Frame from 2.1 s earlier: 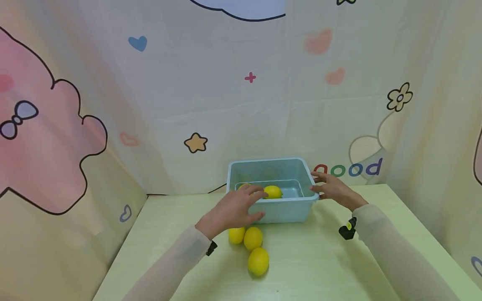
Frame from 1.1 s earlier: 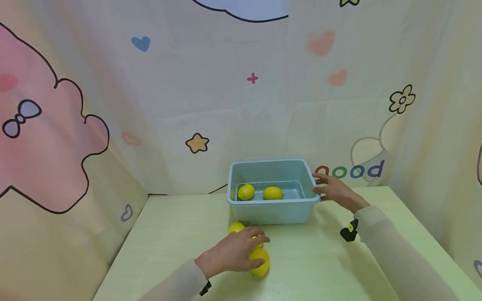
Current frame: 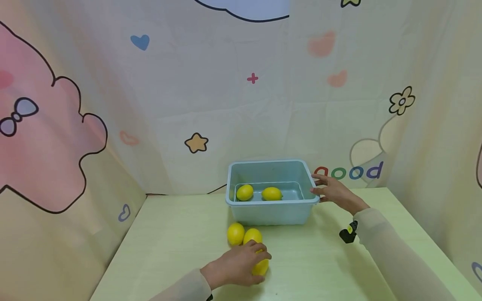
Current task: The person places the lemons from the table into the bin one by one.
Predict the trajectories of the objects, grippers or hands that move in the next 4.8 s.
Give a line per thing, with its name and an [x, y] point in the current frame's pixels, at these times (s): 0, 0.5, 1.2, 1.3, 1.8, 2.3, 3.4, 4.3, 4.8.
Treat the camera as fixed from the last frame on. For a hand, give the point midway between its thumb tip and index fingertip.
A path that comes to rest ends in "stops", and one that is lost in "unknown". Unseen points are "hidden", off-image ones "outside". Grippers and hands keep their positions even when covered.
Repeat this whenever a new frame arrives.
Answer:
yellow lemon: [259, 265] [257, 268] [256, 273] [256, 273] [255, 274] [254, 278] [251, 263] [254, 240] [251, 224]
left hand: [268, 260] [265, 264] [262, 270] [262, 271] [261, 273] [260, 278] [256, 262] [260, 236] [258, 224]

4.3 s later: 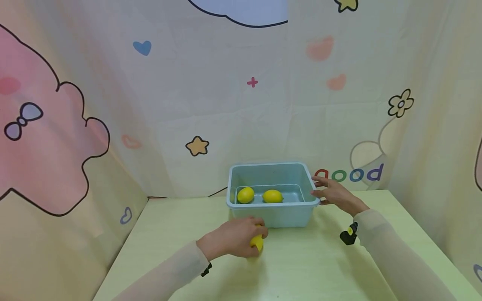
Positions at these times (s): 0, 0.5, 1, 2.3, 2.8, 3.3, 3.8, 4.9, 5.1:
yellow lemon: [255, 242] [251, 225] [248, 210] [252, 181] [257, 172] [256, 166] [254, 166] [255, 175] [256, 176]
left hand: [260, 238] [259, 226] [256, 211] [261, 185] [265, 177] [265, 171] [264, 170] [266, 176] [266, 178]

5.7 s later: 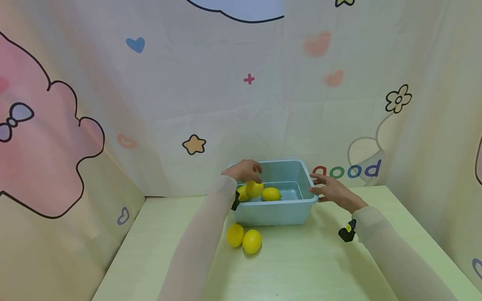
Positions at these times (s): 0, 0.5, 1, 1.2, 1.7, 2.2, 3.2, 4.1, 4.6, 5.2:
yellow lemon: [254, 188] [254, 199] stops
left hand: [264, 176] [266, 172] [263, 170] [262, 172] [262, 178] [261, 187] [264, 212] [261, 229] [261, 234] [261, 239]

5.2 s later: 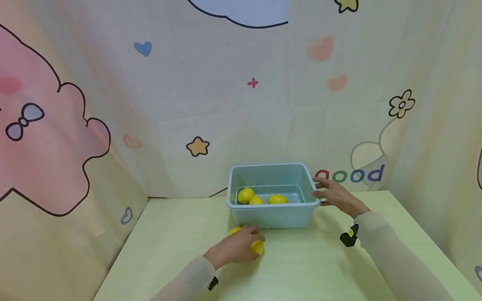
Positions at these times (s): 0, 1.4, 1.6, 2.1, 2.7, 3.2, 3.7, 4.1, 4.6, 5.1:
yellow lemon: [255, 247] [250, 257] [250, 256] [250, 249] [249, 238] [247, 227] [247, 211] [249, 200] [247, 184] [247, 179]
left hand: [263, 242] [257, 257] [257, 256] [257, 247] [256, 237] [255, 227] [256, 211] [259, 201] [256, 186] [256, 182]

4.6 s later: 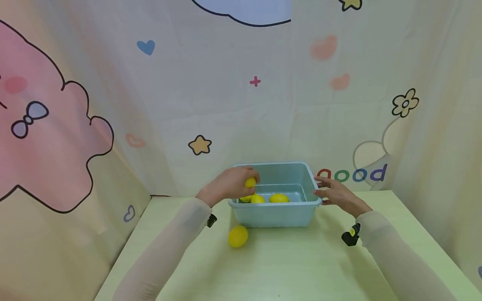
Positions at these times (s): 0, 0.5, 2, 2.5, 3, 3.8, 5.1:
yellow lemon: [249, 183] [249, 178] [257, 167] [255, 164] [257, 164] [260, 170] [288, 193]
left hand: [258, 185] [257, 180] [266, 169] [265, 167] [267, 168] [269, 172] [269, 173]

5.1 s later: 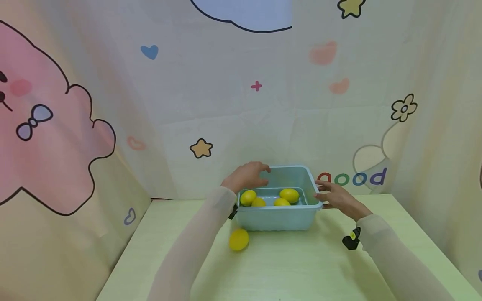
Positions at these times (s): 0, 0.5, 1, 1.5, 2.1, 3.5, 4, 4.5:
left hand: [270, 176] [268, 183] [262, 191] [254, 204] [250, 223] [250, 236] [248, 243] [246, 246]

